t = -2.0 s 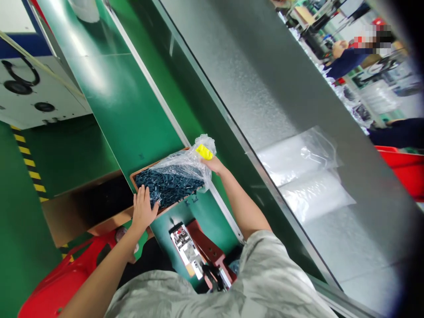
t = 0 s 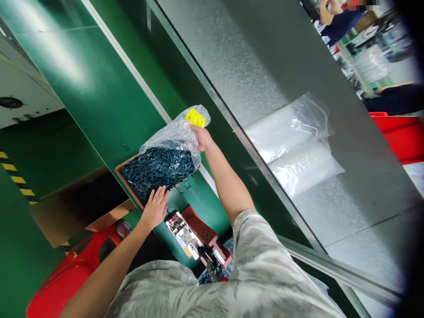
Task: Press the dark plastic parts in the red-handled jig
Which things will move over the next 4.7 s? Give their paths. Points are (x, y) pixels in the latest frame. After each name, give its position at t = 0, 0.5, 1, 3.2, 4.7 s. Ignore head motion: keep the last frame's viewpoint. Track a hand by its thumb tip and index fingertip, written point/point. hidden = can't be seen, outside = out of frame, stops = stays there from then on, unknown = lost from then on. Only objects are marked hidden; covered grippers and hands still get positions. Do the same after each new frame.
clear plastic bag with yellow label: (180, 135) (180, 139) (171, 144) (167, 147) (169, 150)
heap of dark plastic parts: (158, 170) (156, 173) (151, 180) (153, 177) (153, 177)
left hand: (165, 205)/(170, 191) (165, 206)/(168, 192) (163, 170)/(149, 145) (159, 153)/(158, 152) (128, 149)/(127, 146)
right hand: (189, 125)/(188, 126) (189, 130)/(190, 128) (171, 169)/(171, 162) (189, 146)/(189, 142) (177, 189)/(179, 183)

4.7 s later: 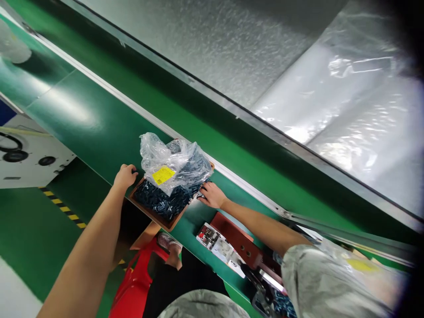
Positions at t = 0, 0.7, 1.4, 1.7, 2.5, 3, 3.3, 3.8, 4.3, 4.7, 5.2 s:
clear plastic bag with yellow label: (172, 164) (172, 164) (172, 164) (172, 164) (172, 164) (171, 156) stops
small bunch of dark plastic parts: (199, 196) (200, 192) (191, 208) (157, 220) hidden hidden hidden hidden hidden hidden hidden
left hand: (136, 173)/(135, 170) (123, 180)/(120, 180) (157, 224)/(160, 222) (160, 224)/(154, 215) (165, 203)/(154, 192) (170, 175)/(162, 165) (147, 185)/(141, 174) (170, 199)/(154, 187) (170, 201)/(154, 190) (165, 202)/(154, 190) (157, 205)/(151, 192)
right hand: (197, 198)/(197, 191) (199, 196)/(197, 193) (196, 210)/(193, 211) (161, 219)/(162, 216) (196, 189)/(190, 176) (196, 182)/(195, 166) (186, 187)/(186, 169) (181, 191)/(178, 179) (176, 196)/(171, 188) (169, 202)/(164, 197) (161, 207)/(157, 205)

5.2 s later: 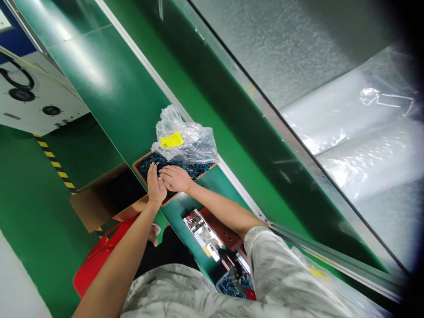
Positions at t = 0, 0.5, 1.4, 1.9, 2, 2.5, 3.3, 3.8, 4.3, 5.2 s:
clear plastic bag with yellow label: (184, 140) (184, 140) (184, 140) (184, 140) (184, 140) (184, 140) (184, 140) (180, 140) (179, 142) (177, 146)
left hand: (160, 177)/(156, 164) (153, 177)/(149, 165) (150, 176)/(144, 164) (152, 174)/(146, 163) (152, 173)/(146, 164) (162, 177)/(149, 164) (172, 187)/(157, 170) (159, 150)/(143, 142) (160, 140)/(162, 139) (151, 136)/(158, 143)
right hand: (163, 180)/(159, 178) (166, 177)/(160, 170) (154, 180)/(149, 174) (161, 183)/(157, 170) (159, 185)/(153, 174) (189, 176)/(187, 176) (205, 172)/(201, 170) (200, 133)/(201, 131) (200, 142)/(200, 135) (176, 124)/(180, 119)

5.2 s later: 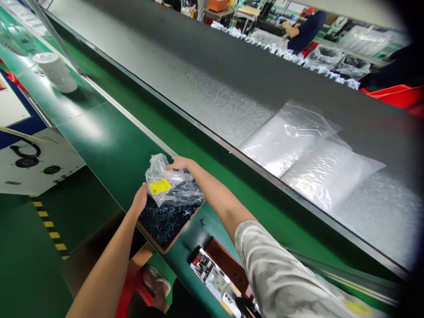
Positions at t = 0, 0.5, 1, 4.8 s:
clear plastic bag with yellow label: (171, 184) (180, 169) (181, 179) (188, 182)
left hand: (145, 181)/(153, 184) (145, 187)/(151, 191) (148, 191)/(152, 193) (166, 175)/(171, 176)
right hand: (166, 166)/(170, 160) (178, 152)/(178, 159) unknown

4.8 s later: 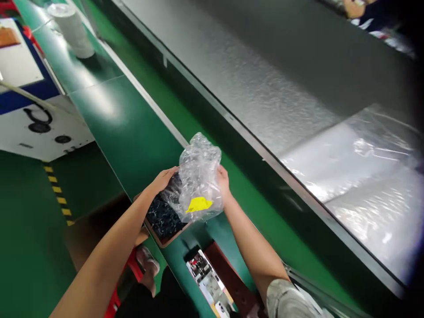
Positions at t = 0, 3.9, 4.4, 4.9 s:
clear plastic bag with yellow label: (197, 179) (262, 229) (250, 225) (263, 235)
left hand: (176, 168)/(180, 170) (168, 167)/(174, 166) (158, 170)/(162, 165) (144, 257)/(146, 259)

